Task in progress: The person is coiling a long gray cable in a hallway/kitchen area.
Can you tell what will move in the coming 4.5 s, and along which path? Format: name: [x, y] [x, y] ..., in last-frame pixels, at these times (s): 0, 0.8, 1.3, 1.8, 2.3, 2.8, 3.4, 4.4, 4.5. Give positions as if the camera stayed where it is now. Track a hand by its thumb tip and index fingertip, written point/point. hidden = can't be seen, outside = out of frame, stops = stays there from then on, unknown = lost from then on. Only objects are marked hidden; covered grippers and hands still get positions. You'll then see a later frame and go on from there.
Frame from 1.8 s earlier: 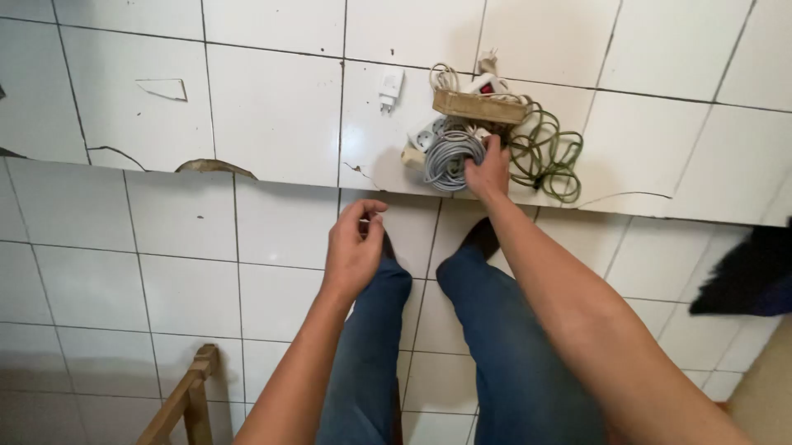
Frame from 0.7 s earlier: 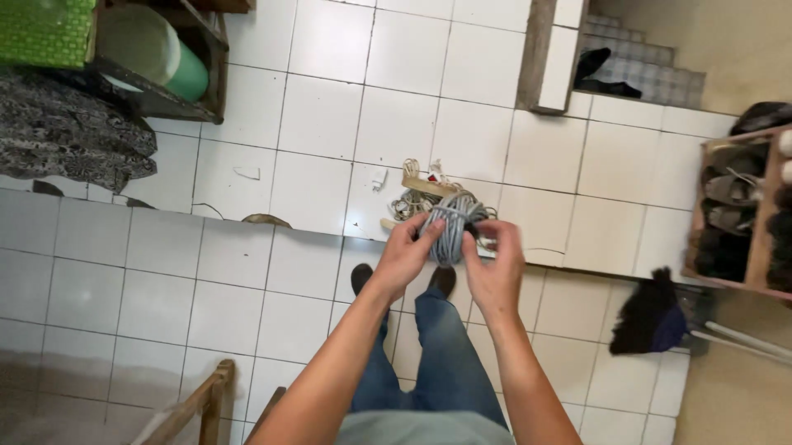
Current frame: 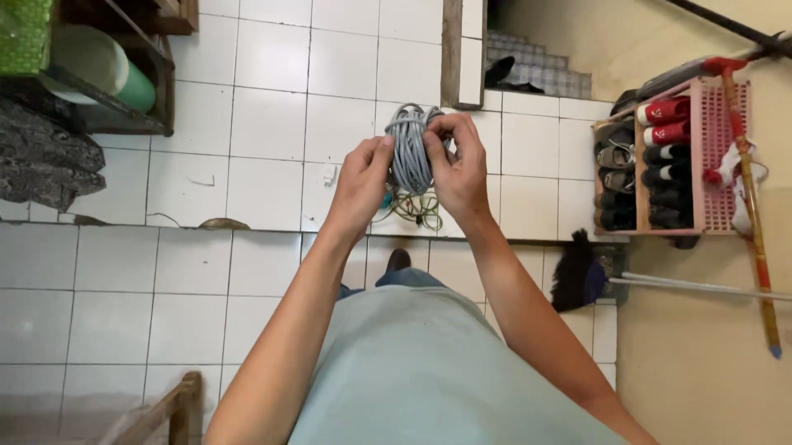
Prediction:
long gray cable: [411, 148] [398, 218] [378, 180] [396, 170] [438, 143] [374, 158] [322, 163] [360, 160] [361, 163]
left hand: [388, 139]/[400, 156] [387, 205]/[386, 184] [335, 159]/[349, 143] [270, 148]/[292, 152] [279, 128]/[286, 151] [365, 167]/[359, 153] [310, 149]/[320, 123] [288, 156]/[307, 149] [225, 147]/[251, 154]
right hand: [427, 134]/[432, 133] [458, 122]/[461, 124] [400, 181]/[403, 143] [436, 179]/[440, 142] [466, 163]/[471, 139] [393, 192]/[388, 180] [493, 153]/[502, 134] [453, 136]/[429, 119] [497, 113]/[478, 130]

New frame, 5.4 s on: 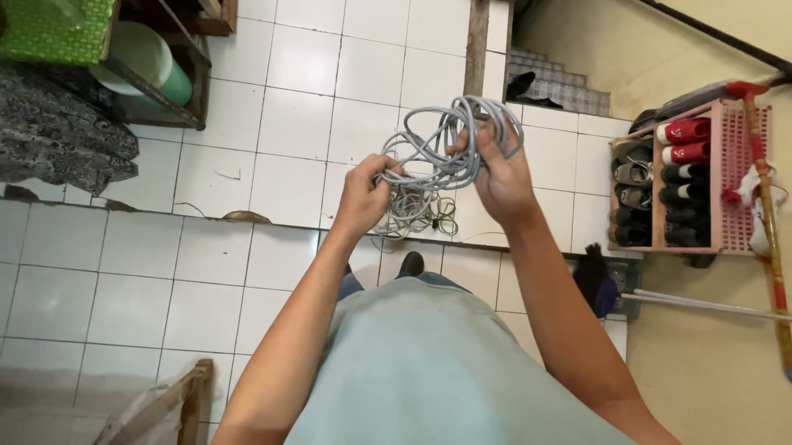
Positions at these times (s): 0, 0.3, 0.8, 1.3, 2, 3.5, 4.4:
long gray cable: [443, 158] [445, 137] [372, 141] [368, 119] [377, 135] [393, 244] [426, 216]
left hand: [384, 181]/[398, 173] [397, 145]/[406, 154] [308, 128]/[313, 117] [344, 173]/[363, 180] [289, 169]/[299, 162] [425, 195]/[425, 207] [192, 200]/[184, 190]
right hand: [487, 134]/[478, 121] [439, 185]/[455, 142] [456, 163]/[456, 175] [421, 150]/[406, 162] [541, 129]/[514, 147] [375, 160]/[374, 167] [486, 158]/[478, 174]

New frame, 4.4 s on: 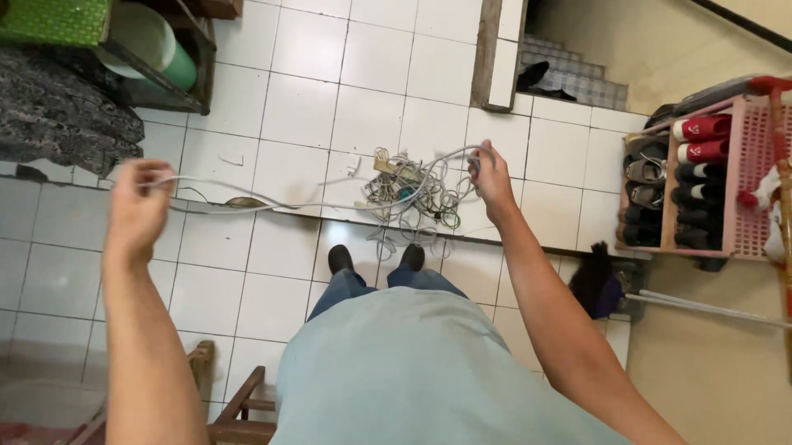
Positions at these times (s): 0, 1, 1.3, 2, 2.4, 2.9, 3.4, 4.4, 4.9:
long gray cable: [415, 200] [402, 180] [402, 190] [390, 184] [397, 182] [410, 177] [399, 176] [426, 212] [535, 206]
left hand: [172, 179]/[165, 168] [393, 93]/[403, 99] [42, 107]/[48, 103] [346, 155]/[343, 153] [323, 143]/[309, 146] [307, 140]/[302, 115] [120, 68]/[169, 94] [165, 93]/[200, 119] [314, 162]/[309, 119]
right hand: [479, 140]/[471, 157] [370, 220]/[373, 211] [441, 194]/[451, 205] [408, 183]/[427, 203] [422, 202]/[445, 212] [430, 186]/[443, 194] [449, 191]/[466, 201] [470, 202]/[484, 211] [454, 205]/[465, 228]

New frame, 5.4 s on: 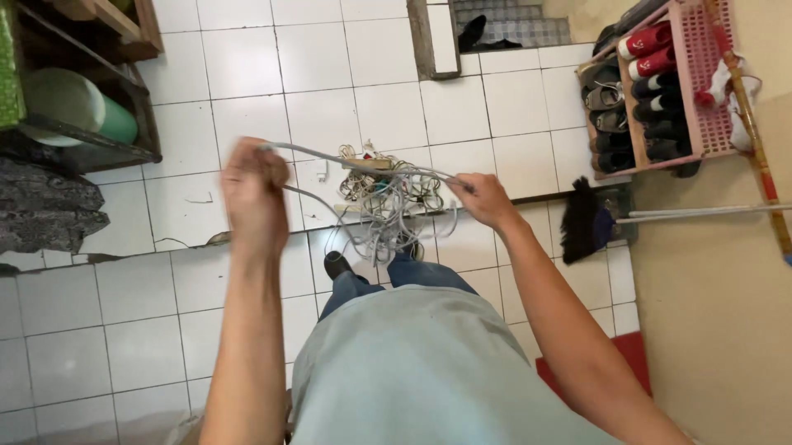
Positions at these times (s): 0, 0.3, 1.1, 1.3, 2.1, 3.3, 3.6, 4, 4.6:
long gray cable: [390, 213] [414, 191] [380, 202] [402, 191] [409, 194] [474, 139] [492, 154] [435, 164] [413, 145]
left hand: [249, 142]/[269, 153] [98, 141]/[132, 161] [211, 150]/[225, 167] [165, 158]/[193, 173] [295, 201]/[294, 183] [75, 153]/[128, 163] [17, 194]/[66, 195] [392, 187]/[365, 139] [293, 114]/[316, 112]
right hand: [447, 183]/[453, 190] [449, 168]/[465, 187] [418, 181]/[435, 185] [406, 172]/[421, 171] [414, 171]/[415, 167] [502, 126]/[485, 102] [515, 125]/[513, 119] [458, 154]/[416, 122] [450, 144]/[462, 145]

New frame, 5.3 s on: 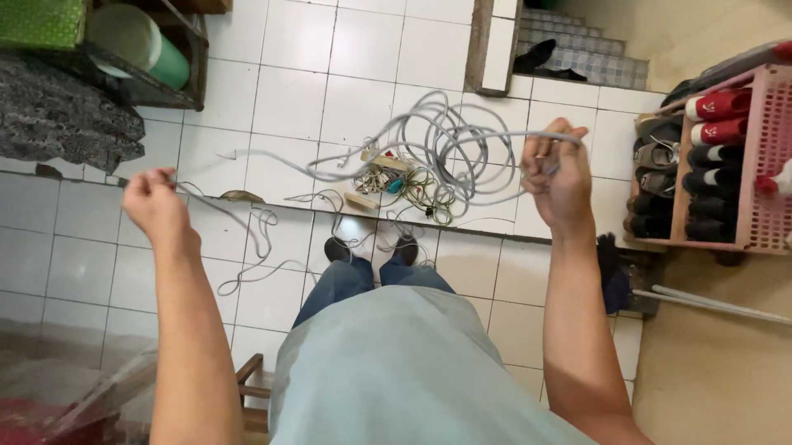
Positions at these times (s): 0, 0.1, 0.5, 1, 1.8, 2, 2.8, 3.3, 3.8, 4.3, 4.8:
long gray cable: [445, 151] [455, 170] [412, 209] [296, 195] [222, 234] [232, 246] [265, 225] [244, 250] [239, 274] [230, 271] [286, 300]
left hand: [153, 167]/[168, 170] [244, 174]/[244, 161] [397, 192]/[404, 186] [227, 122]/[259, 153] [125, 164]/[134, 195] [153, 162]/[165, 158] [151, 140]/[163, 168] [162, 147]/[179, 164] [235, 263]/[244, 261] [149, 229]/[149, 187] [315, 365]/[341, 340]
right hand: [584, 128]/[548, 153] [509, 136]/[493, 168] [485, 149]/[451, 175] [513, 179]/[494, 186] [436, 251]/[426, 249] [499, 251]/[485, 246] [660, 288]/[627, 296] [443, 277]/[464, 291] [262, 288]/[300, 305] [350, 276]/[370, 291] [325, 341]/[344, 343]

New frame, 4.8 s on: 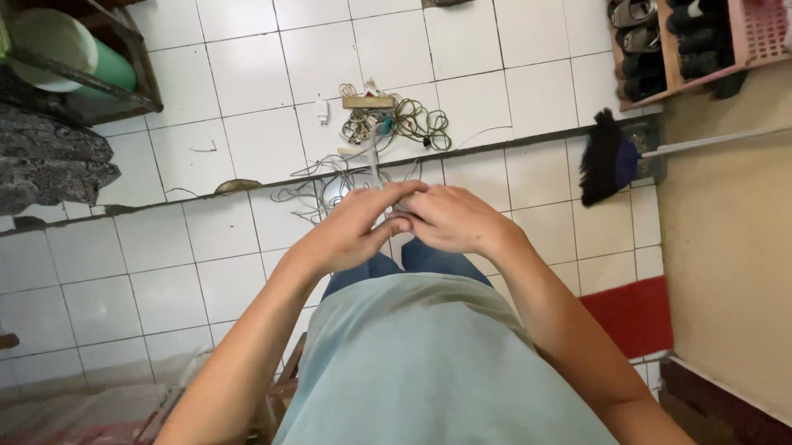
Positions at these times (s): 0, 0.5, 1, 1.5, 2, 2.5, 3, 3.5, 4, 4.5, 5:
long gray cable: [353, 183] [391, 194] [410, 207] [376, 199] [324, 185] [277, 172] [334, 166] [434, 134] [485, 97] outside outside
left hand: [412, 220]/[427, 191] [74, 204]/[88, 207] [393, 194]/[397, 197] [231, 198]/[205, 165] [142, 167]/[152, 160] [351, 177]/[360, 183] [311, 124]/[311, 91] [400, 39]/[404, 46] outside outside outside
right hand: [401, 222]/[418, 223] [557, 142]/[562, 155] [443, 198]/[449, 203] [478, 157]/[480, 161] [470, 155]/[491, 169] [379, 176]/[406, 181] [409, 166]/[416, 176] [556, 110]/[563, 129] [627, 70]/[642, 101] outside outside

